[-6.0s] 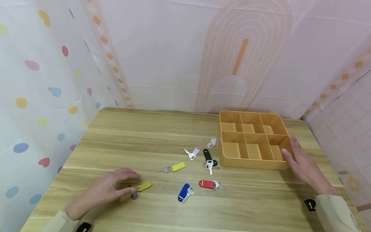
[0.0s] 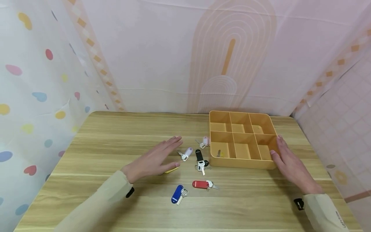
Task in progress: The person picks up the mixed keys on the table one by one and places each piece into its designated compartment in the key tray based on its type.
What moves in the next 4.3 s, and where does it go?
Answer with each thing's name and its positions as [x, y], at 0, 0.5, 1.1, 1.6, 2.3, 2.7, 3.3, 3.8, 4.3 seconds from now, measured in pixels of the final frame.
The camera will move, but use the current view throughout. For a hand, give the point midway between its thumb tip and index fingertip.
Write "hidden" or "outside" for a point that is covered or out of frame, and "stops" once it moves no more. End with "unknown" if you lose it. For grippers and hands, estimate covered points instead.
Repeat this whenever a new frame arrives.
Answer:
key with yellow tag: [172, 170] [172, 170] [172, 170] [170, 169] [169, 170] [168, 169] [168, 170] [176, 171] [185, 169]
left hand: [173, 151] [164, 162] [159, 168] [157, 169] [155, 171] [155, 169] [158, 169] [166, 170] [175, 166]

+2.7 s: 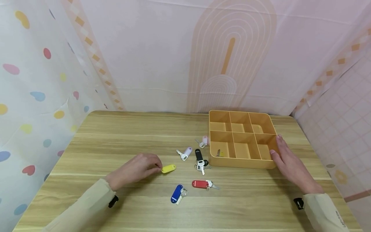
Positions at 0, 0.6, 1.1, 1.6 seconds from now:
key with yellow tag: [167, 169] [168, 170] [175, 171] [185, 169]
left hand: [154, 169] [157, 169] [165, 169] [174, 166]

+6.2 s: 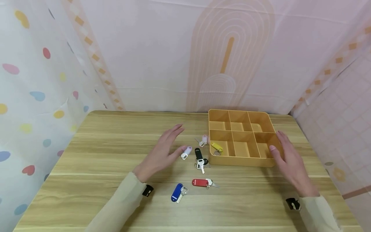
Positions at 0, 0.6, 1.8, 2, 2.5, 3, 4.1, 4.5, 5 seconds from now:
key with red tag: [203, 182] [203, 182] [203, 182] [203, 182] [202, 183] [201, 181] [214, 179] [219, 181] [223, 178]

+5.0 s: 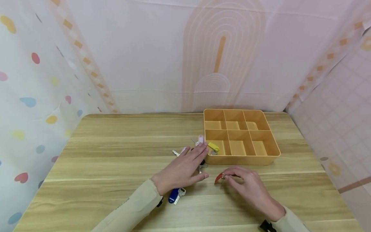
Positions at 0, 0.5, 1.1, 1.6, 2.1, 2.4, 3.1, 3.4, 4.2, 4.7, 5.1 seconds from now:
key with red tag: [220, 178] [228, 170] [236, 157] [239, 150] [242, 144] [240, 141] [235, 146] [235, 147] [236, 150] stops
right hand: [216, 176] [224, 167] [232, 155] [236, 147] [238, 142] [236, 138] [230, 142] [230, 143] [231, 143] [238, 145] [232, 148]

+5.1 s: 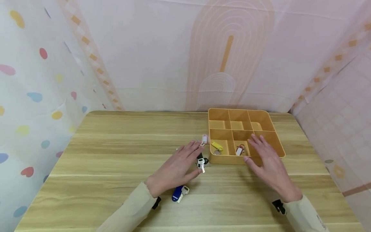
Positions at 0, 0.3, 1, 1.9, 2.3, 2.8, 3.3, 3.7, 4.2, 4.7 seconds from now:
key with blue tag: [179, 193] [179, 193] [179, 193] [179, 193] [179, 194] [179, 193] [181, 188] [188, 182] [199, 170] [207, 160]
left hand: [194, 158] [185, 161] [181, 180] [176, 186] [176, 186] [177, 185] [179, 181] [184, 176] [192, 166] [201, 152]
right hand: [237, 148] [236, 148] [261, 139] [267, 141] stops

